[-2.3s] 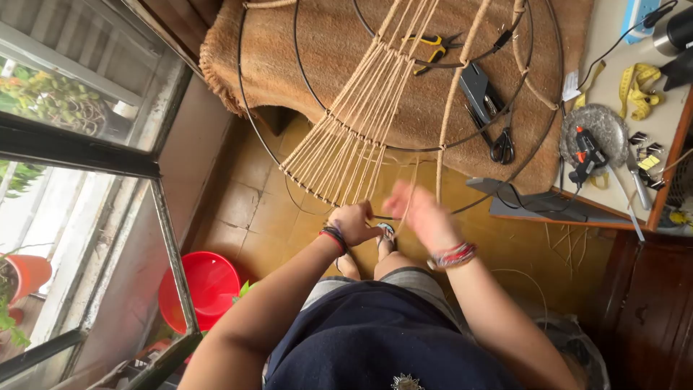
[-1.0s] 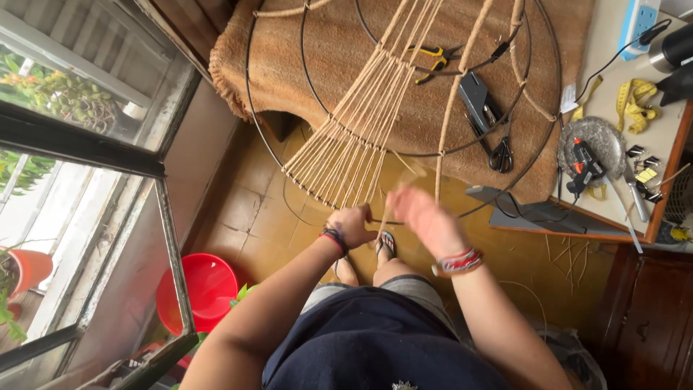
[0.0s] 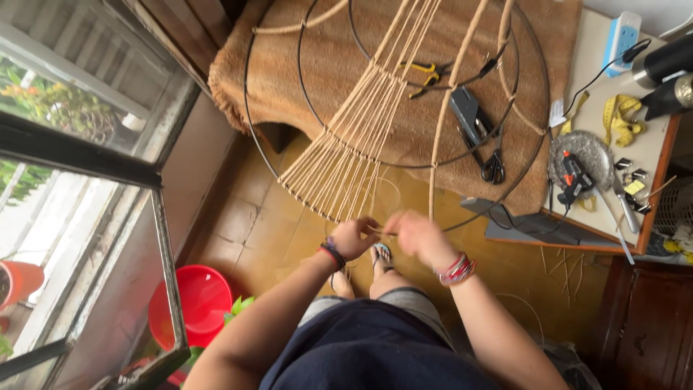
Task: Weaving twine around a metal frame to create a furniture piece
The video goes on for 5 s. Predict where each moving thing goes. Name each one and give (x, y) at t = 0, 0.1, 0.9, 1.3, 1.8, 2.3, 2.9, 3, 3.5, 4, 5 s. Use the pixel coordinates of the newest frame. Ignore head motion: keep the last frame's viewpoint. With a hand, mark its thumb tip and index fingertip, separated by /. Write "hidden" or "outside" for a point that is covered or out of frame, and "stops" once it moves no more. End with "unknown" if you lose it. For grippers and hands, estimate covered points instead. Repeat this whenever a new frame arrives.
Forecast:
long strand of beige twine: (379, 231) (376, 240) (375, 221) (417, 199) (418, 240) (376, 227) (365, 193) (366, 191) (386, 155) (413, 76) (410, 126)
left hand: (379, 238)/(376, 227) (374, 219)/(389, 224) (370, 233)/(387, 225) (372, 244)/(364, 227) (374, 240)/(368, 225) (372, 219)/(383, 218) (360, 230)/(364, 201) (355, 228)/(364, 199) (409, 177)/(391, 153) (410, 71)/(402, 73) (400, 150)/(401, 147)
right hand: (397, 225)/(385, 221) (388, 268)/(401, 279) (393, 223)/(378, 230) (422, 191)/(407, 213) (408, 222)/(397, 212) (389, 248)/(375, 242) (434, 200)/(420, 201) (455, 174)/(443, 177) (377, 149)/(367, 147) (422, 69)/(421, 82) (441, 112)/(444, 114)

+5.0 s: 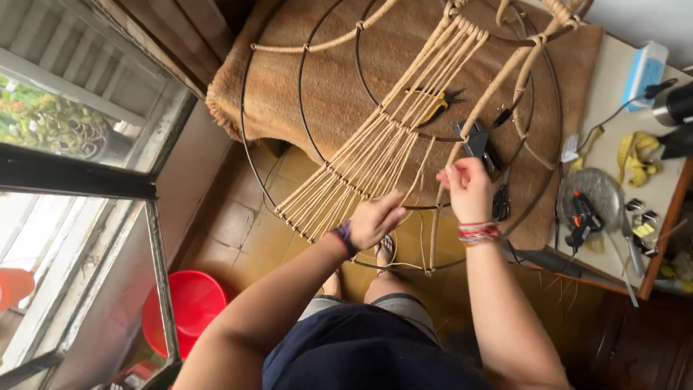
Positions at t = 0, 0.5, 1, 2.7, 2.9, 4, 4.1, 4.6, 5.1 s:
long strand of beige twine: (416, 182) (412, 190) (381, 233) (423, 208) (388, 241) (415, 273) (382, 244) (406, 224) (427, 236)
left hand: (404, 213)/(405, 206) (394, 206)/(381, 220) (393, 219)/(383, 208) (397, 241)/(385, 220) (392, 216)/(396, 228) (392, 237)/(388, 215) (396, 219)/(401, 225) (396, 224)/(397, 228) (397, 249)/(385, 224)
right hand: (450, 166)/(452, 168) (453, 117)/(427, 124) (395, 258)/(381, 255) (430, 229)/(410, 215) (389, 290)/(392, 302) (431, 243)/(417, 237) (395, 280)/(400, 290) (399, 282)/(408, 298) (421, 256)/(409, 273)

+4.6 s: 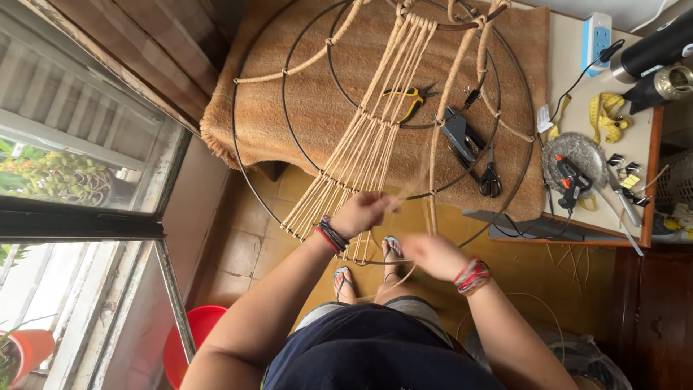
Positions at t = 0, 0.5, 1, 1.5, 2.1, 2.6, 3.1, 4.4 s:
long strand of beige twine: (401, 204) (421, 208) (411, 219) (393, 205) (400, 165) (403, 121) (418, 52) (440, 99)
left hand: (392, 205)/(393, 209) (397, 228)/(382, 208) (396, 222)/(386, 206) (384, 201)/(393, 204) (372, 210)/(384, 177) (416, 164)/(410, 141) (414, 72)/(406, 81) (430, 169)/(419, 173)
right hand: (405, 258)/(416, 271) (417, 222)/(410, 241) (428, 216)/(415, 237) (414, 206)/(410, 204) (433, 265)/(432, 272) (400, 120)/(407, 130) (424, 73)/(420, 77) (452, 37)/(438, 37)

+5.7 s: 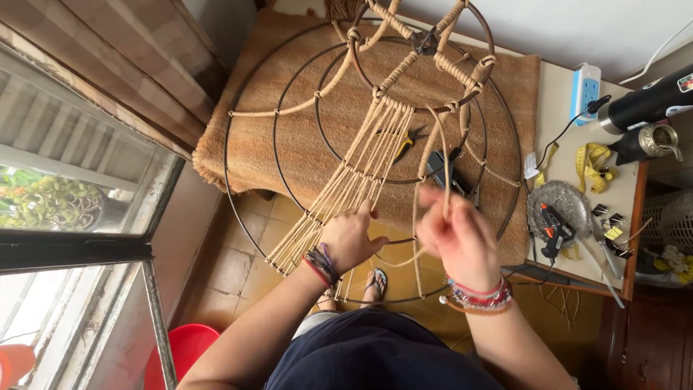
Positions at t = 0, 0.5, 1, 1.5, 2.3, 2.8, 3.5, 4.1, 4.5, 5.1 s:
long strand of beige twine: (446, 200) (430, 207) (439, 199) (391, 229) (391, 239) (388, 243) (427, 225) (417, 188) (380, 248) (393, 208)
left hand: (388, 245)/(376, 225) (400, 237)/(391, 226) (392, 239)/(379, 233) (390, 225)/(405, 229) (392, 233)/(385, 215) (391, 235)/(388, 236) (390, 244)/(375, 233) (395, 230)/(384, 250) (383, 235)/(393, 245) (379, 221)/(369, 224)
right hand: (444, 220)/(416, 198) (429, 231)/(413, 223) (426, 229)/(406, 215) (386, 252)/(388, 243) (399, 256)/(395, 263) (400, 261)/(400, 272) (422, 237)/(400, 226) (434, 220)/(407, 182) (404, 279)/(403, 284) (413, 248)/(403, 210)

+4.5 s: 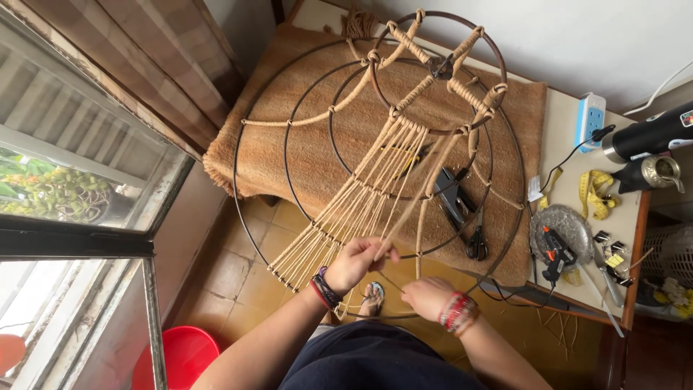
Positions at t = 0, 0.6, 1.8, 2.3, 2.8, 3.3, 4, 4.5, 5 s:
long strand of beige twine: (384, 260) (400, 221) (386, 224) (411, 176) (389, 206) (462, 216) (399, 246) (393, 262) (402, 250)
left hand: (389, 247)/(398, 257) (386, 233)/(375, 236) (382, 246)/(385, 233) (396, 222)/(405, 211) (453, 116)/(422, 125) (437, 207)/(435, 222) (398, 234)/(403, 240) (398, 247)/(396, 264) (398, 248)/(393, 266)
right hand: (406, 292)/(405, 298) (418, 261)/(411, 224) (409, 277)/(406, 281) (413, 171)/(407, 169) (423, 144)/(407, 142) (427, 209)/(418, 189) (398, 282)/(403, 292) (402, 298)/(408, 312) (410, 303)/(413, 306)

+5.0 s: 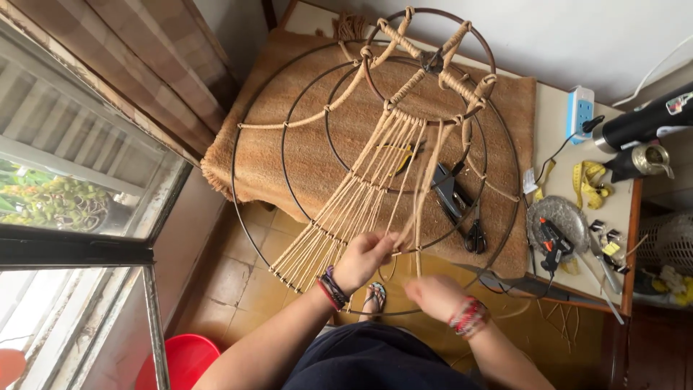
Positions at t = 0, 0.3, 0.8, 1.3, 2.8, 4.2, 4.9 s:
long strand of beige twine: (403, 238) (403, 238) (396, 246) (394, 255) (393, 239) (402, 216) (380, 212)
left hand: (399, 235)/(395, 253) (407, 235)/(407, 237) (400, 231)/(407, 234) (410, 240)/(404, 255) (398, 240)/(387, 239) (388, 202)/(400, 213) (362, 252)/(373, 231)
right hand: (412, 291)/(416, 294) (413, 269)/(411, 271) (405, 272)/(406, 280) (413, 289)/(417, 292) (419, 271)/(409, 268) (418, 225)/(412, 217) (378, 194)/(389, 194)

